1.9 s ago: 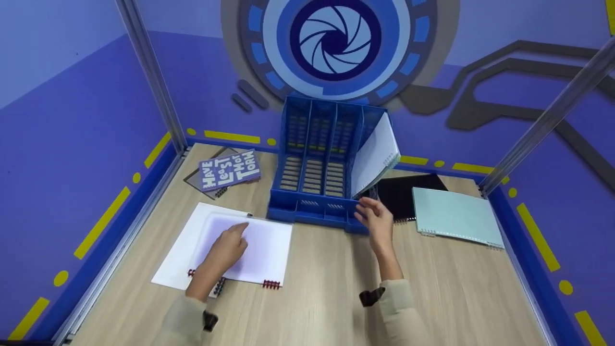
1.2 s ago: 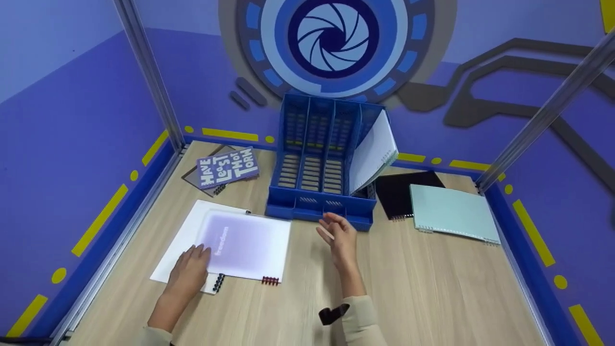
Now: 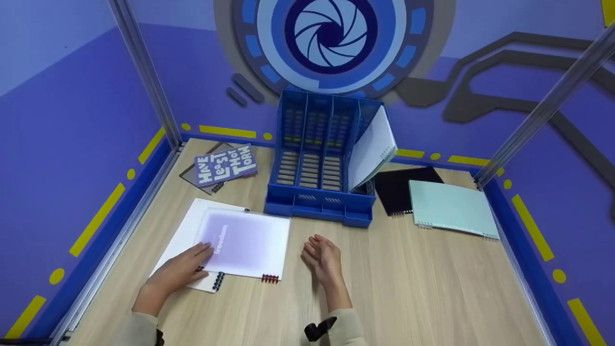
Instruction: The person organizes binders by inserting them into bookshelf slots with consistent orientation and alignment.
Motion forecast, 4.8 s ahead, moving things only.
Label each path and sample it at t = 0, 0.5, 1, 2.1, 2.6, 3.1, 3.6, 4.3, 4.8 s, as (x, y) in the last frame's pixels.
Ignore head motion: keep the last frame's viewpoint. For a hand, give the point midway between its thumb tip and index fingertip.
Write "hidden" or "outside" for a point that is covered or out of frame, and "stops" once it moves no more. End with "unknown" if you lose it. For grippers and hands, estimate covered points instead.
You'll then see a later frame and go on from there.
translucent purple notebook with red rings: (242, 244) (243, 243) (243, 238) (242, 236) (242, 236) (244, 236) (245, 234) (261, 217) (277, 209)
left hand: (215, 264) (216, 265) (217, 263) (214, 262) (214, 263) (214, 260) (214, 258) (224, 250) (246, 235)
right hand: (321, 242) (314, 246) (305, 250) (254, 256) (247, 256) (248, 258) (249, 256) (267, 240) (283, 241)

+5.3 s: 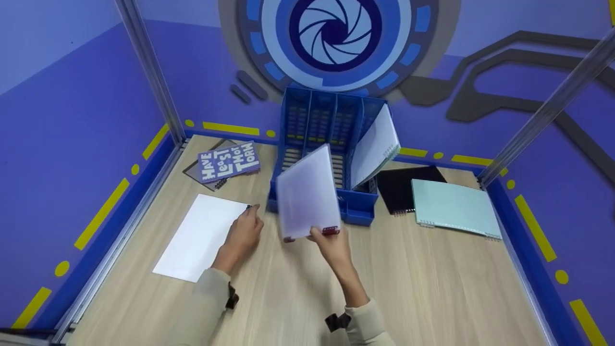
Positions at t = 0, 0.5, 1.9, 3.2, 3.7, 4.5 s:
translucent purple notebook with red rings: (308, 195) (332, 191) (372, 173) (360, 148) (350, 151) (349, 152)
left hand: (263, 216) (273, 203) (275, 195) stops
right hand: (317, 229) (338, 224) (370, 202) (357, 176) (348, 184) (345, 185)

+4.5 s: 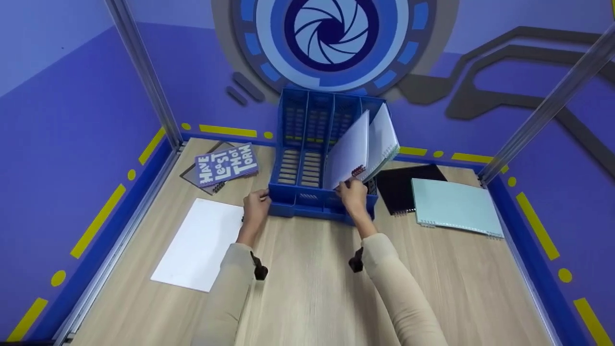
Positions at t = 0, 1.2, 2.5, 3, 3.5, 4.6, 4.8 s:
left hand: (273, 197) (273, 197) (273, 197) (268, 210) (236, 241) (224, 261) (224, 260)
right hand: (344, 186) (345, 172) (344, 168) (328, 190) (311, 211) (289, 237) (286, 239)

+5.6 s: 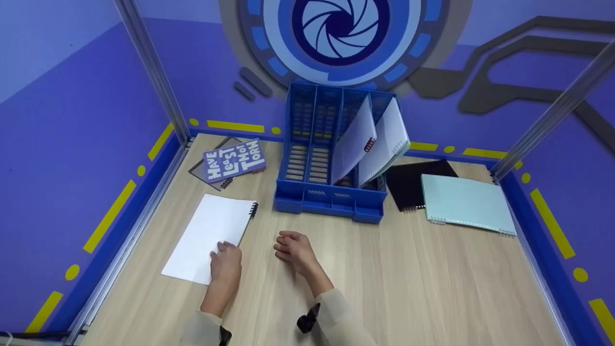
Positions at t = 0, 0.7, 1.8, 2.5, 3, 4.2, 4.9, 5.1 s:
white notebook with black rings: (209, 238) (219, 242) (234, 246) (237, 241) (242, 235) (293, 220) (332, 210) (339, 207)
left hand: (232, 252) (240, 255) (259, 261) (262, 258) (269, 253) (252, 225) (273, 203) (280, 197)
right hand: (285, 240) (273, 241) (259, 247) (263, 245) (267, 240) (314, 228) (354, 225) (360, 224)

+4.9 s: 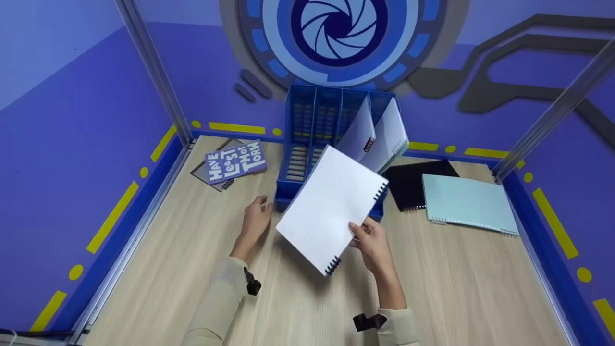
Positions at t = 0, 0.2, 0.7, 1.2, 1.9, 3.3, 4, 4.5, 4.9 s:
white notebook with black rings: (332, 210) (338, 206) (356, 201) (372, 195) (383, 181) (367, 156) (367, 157) (371, 143) (372, 138)
left hand: (274, 203) (280, 197) (283, 193) stops
right hand: (353, 225) (360, 224) (373, 223) (385, 221) (389, 209) (368, 186) (368, 192) (369, 182) (363, 172)

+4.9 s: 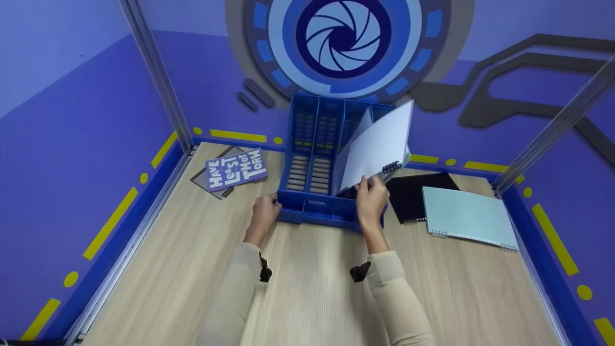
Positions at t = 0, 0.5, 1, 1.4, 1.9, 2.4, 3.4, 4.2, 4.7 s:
white notebook with black rings: (375, 151) (362, 148) (356, 150) stops
left hand: (284, 203) (284, 203) (285, 205) (284, 205) (284, 204) (283, 207) (284, 206) (284, 199) (309, 212)
right hand: (365, 183) (356, 182) (350, 181) (349, 183) (351, 178) (353, 177) (362, 189) (395, 231) (427, 253)

